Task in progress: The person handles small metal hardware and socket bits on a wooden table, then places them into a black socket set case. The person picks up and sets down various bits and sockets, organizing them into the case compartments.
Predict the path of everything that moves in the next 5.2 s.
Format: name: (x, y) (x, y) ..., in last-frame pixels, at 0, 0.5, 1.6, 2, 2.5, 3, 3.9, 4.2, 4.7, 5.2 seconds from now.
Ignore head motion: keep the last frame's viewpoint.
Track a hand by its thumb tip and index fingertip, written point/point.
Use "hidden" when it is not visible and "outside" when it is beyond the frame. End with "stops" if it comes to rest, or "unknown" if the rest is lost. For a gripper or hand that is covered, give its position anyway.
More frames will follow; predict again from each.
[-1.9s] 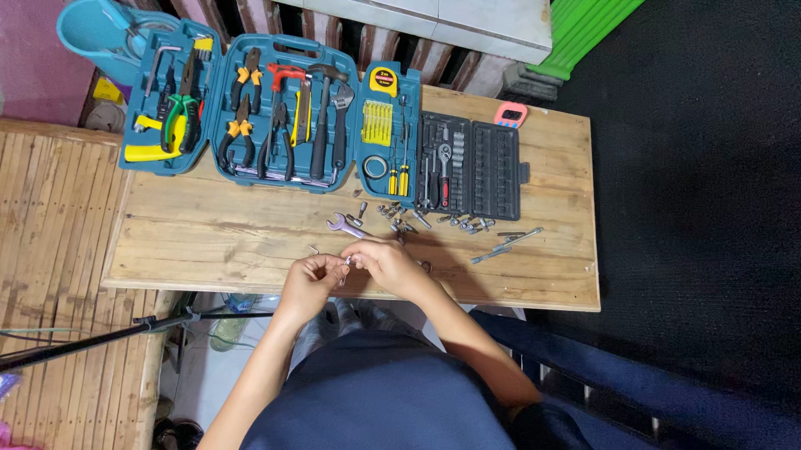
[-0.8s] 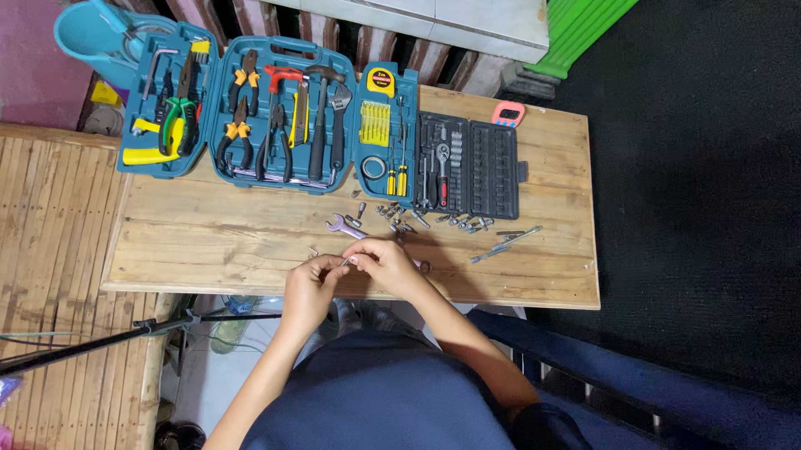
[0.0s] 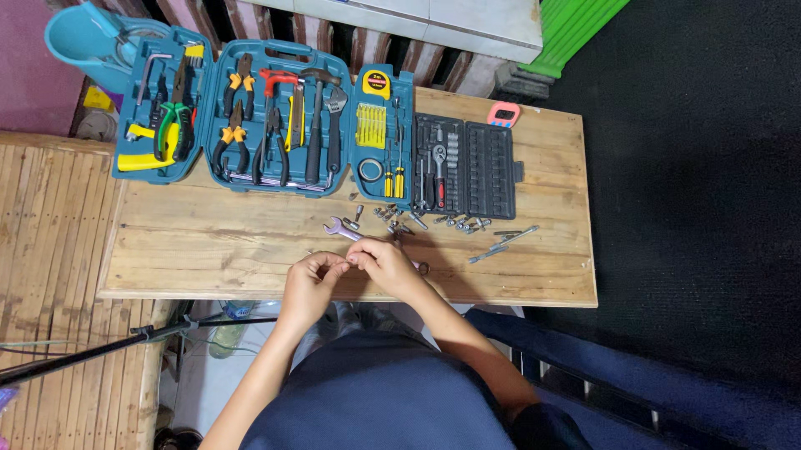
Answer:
small silver socket bit: hidden hidden (377, 247) (355, 267) hidden hidden (361, 258) (358, 258) (362, 256) hidden
left hand: (345, 266)/(344, 265) (346, 266)/(344, 267) (313, 261)/(313, 262) (344, 254)/(350, 255) (356, 260)/(359, 257) stops
right hand: (352, 256)/(349, 257) (353, 260)/(351, 259) (390, 242)/(387, 240) (370, 256)/(367, 255) (366, 259)/(362, 255) (366, 257)/(368, 253) stops

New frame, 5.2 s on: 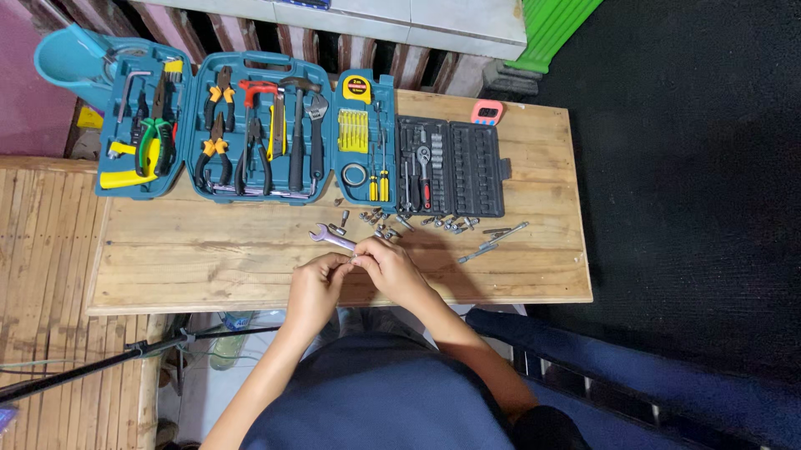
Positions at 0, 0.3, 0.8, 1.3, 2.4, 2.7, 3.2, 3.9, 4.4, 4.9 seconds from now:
small silver socket bit: hidden hidden hidden hidden hidden (319, 261) (319, 265) (317, 272) stops
left hand: (349, 264)/(349, 260) (346, 261)/(345, 258) (352, 261)/(352, 256) (368, 265)/(369, 259) (323, 279)/(322, 276) (321, 271)/(323, 264) (316, 267)/(319, 260) (307, 262)/(312, 261) (306, 266)/(313, 265) (314, 262)/(316, 269)
right hand: (357, 258)/(359, 252) (351, 255)/(352, 247) (357, 256)/(359, 248) (379, 258)/(379, 254) (336, 271)/(335, 269) (331, 268)/(328, 270) (328, 273)/(325, 276) (354, 243)/(350, 241) (361, 262)/(355, 257) (339, 264)/(334, 262)

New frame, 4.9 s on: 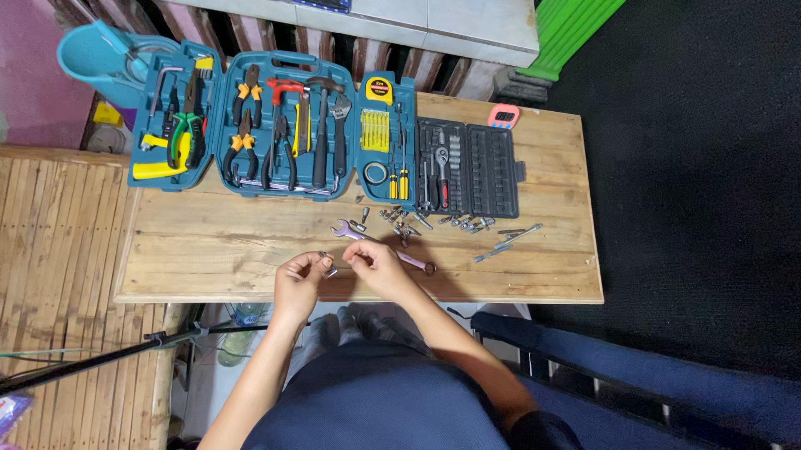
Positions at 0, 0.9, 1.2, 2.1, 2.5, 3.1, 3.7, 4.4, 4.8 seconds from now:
small silver socket bit: (332, 273) (334, 276) (336, 273) (342, 272) (339, 269) (336, 264) (334, 261) (344, 265) (346, 265)
bunch of thin hex keys: (325, 255) (334, 255) (329, 251) (338, 250) (342, 248) (325, 246) (322, 244) (332, 246) (333, 248)
left hand: (328, 259)/(330, 266) (334, 264)/(339, 262) (334, 259)/(337, 256) (339, 259)/(344, 262) (340, 257)/(343, 256) (330, 251)/(332, 251) (325, 248)/(327, 248) (336, 255)/(337, 253) (337, 255)/(341, 255)
right hand: (352, 261)/(348, 259) (347, 256)/(342, 252) (342, 267)/(338, 260) (350, 254)/(346, 253) (348, 257)/(345, 253) (356, 257)/(353, 252) (355, 257)/(353, 250) (355, 256)/(347, 243) (349, 254)/(344, 249)

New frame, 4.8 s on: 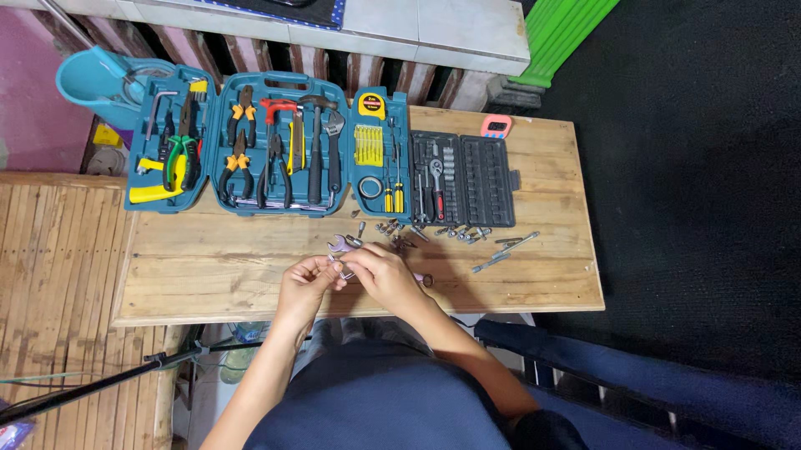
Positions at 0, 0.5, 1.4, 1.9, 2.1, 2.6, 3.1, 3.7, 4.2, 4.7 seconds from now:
small silver socket bit: (347, 275) (334, 263) (315, 254) (331, 263) (332, 264) (332, 265) (334, 266) (339, 270) (341, 270) (335, 262)
bunch of thin hex keys: (333, 259) (314, 250) (298, 241) (325, 252) (328, 253) (327, 254) stops
left hand: (338, 265)/(341, 265) (320, 254)/(322, 253) (295, 247)/(298, 246) (317, 255)/(318, 255) (319, 257)/(320, 256) (318, 257)/(319, 256) (319, 259)/(321, 258) (327, 262)/(328, 260) stops
right hand: (350, 264)/(344, 259) (357, 255)/(353, 253) (350, 269)/(349, 272) (359, 261)/(360, 263) (358, 263)/(361, 264) (359, 263)/(360, 264) (357, 264)/(360, 265) (353, 266)/(357, 264) (349, 273)/(336, 258) (348, 270)/(344, 266)

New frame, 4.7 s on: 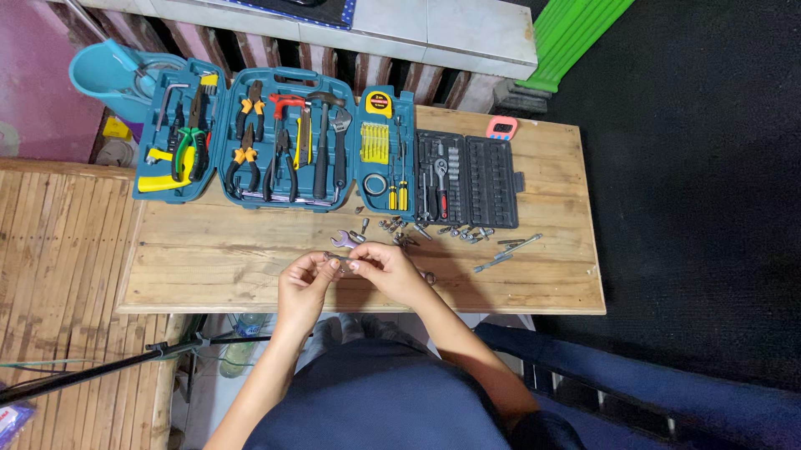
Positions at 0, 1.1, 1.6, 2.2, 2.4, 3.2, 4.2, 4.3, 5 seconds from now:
small silver socket bit: (340, 259) (349, 248) (356, 265) (353, 265) (352, 265) hidden (363, 262) stops
bunch of thin hex keys: (333, 256) (323, 260) (323, 271) (333, 272) hidden hidden hidden hidden hidden
left hand: (335, 262)/(337, 260) (327, 263)/(323, 250) (316, 262)/(316, 255) (330, 267)/(328, 261) (327, 266)/(325, 263) (347, 273)/(350, 263) (349, 268)/(349, 267) stops
right hand: (353, 267)/(349, 263) (359, 255)/(358, 251) (364, 264)/(360, 262) (346, 272)/(341, 267) (358, 262)/(354, 261) (388, 262)/(386, 259) (379, 260)/(377, 255) stops

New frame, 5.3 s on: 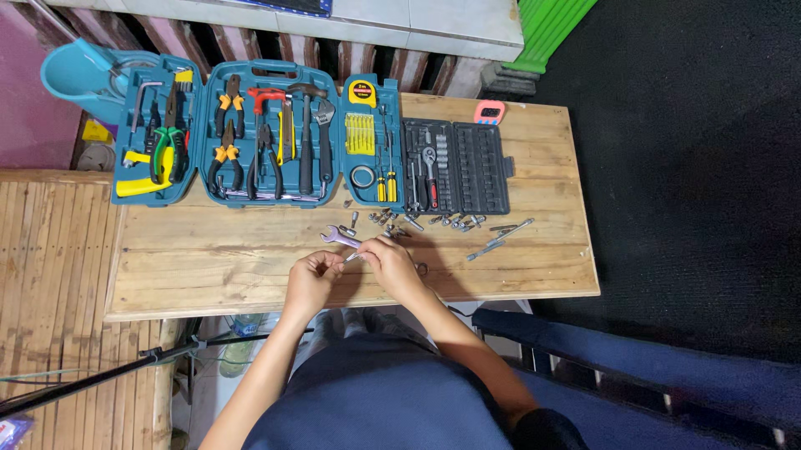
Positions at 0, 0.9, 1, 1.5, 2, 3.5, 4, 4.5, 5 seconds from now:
small silver socket bit: (352, 256) (349, 258) (350, 258) (349, 260) (349, 260) (332, 265) (296, 266) (266, 272) (276, 256)
left hand: (341, 265)/(342, 264) (340, 263)/(342, 261) (341, 263)/(343, 260) (342, 266)/(345, 263) (345, 273)/(348, 263) (329, 274)/(329, 268) (294, 276)/(294, 268) (267, 282)/(264, 273) (272, 270)/(274, 257)
right hand: (363, 253)/(360, 250) (358, 256)/(349, 254) (358, 259)/(349, 254) (356, 256)/(348, 256) (354, 259)/(353, 254) (337, 267)/(335, 266) (339, 253)/(337, 249) (320, 266)/(322, 264) (330, 247)/(331, 245)

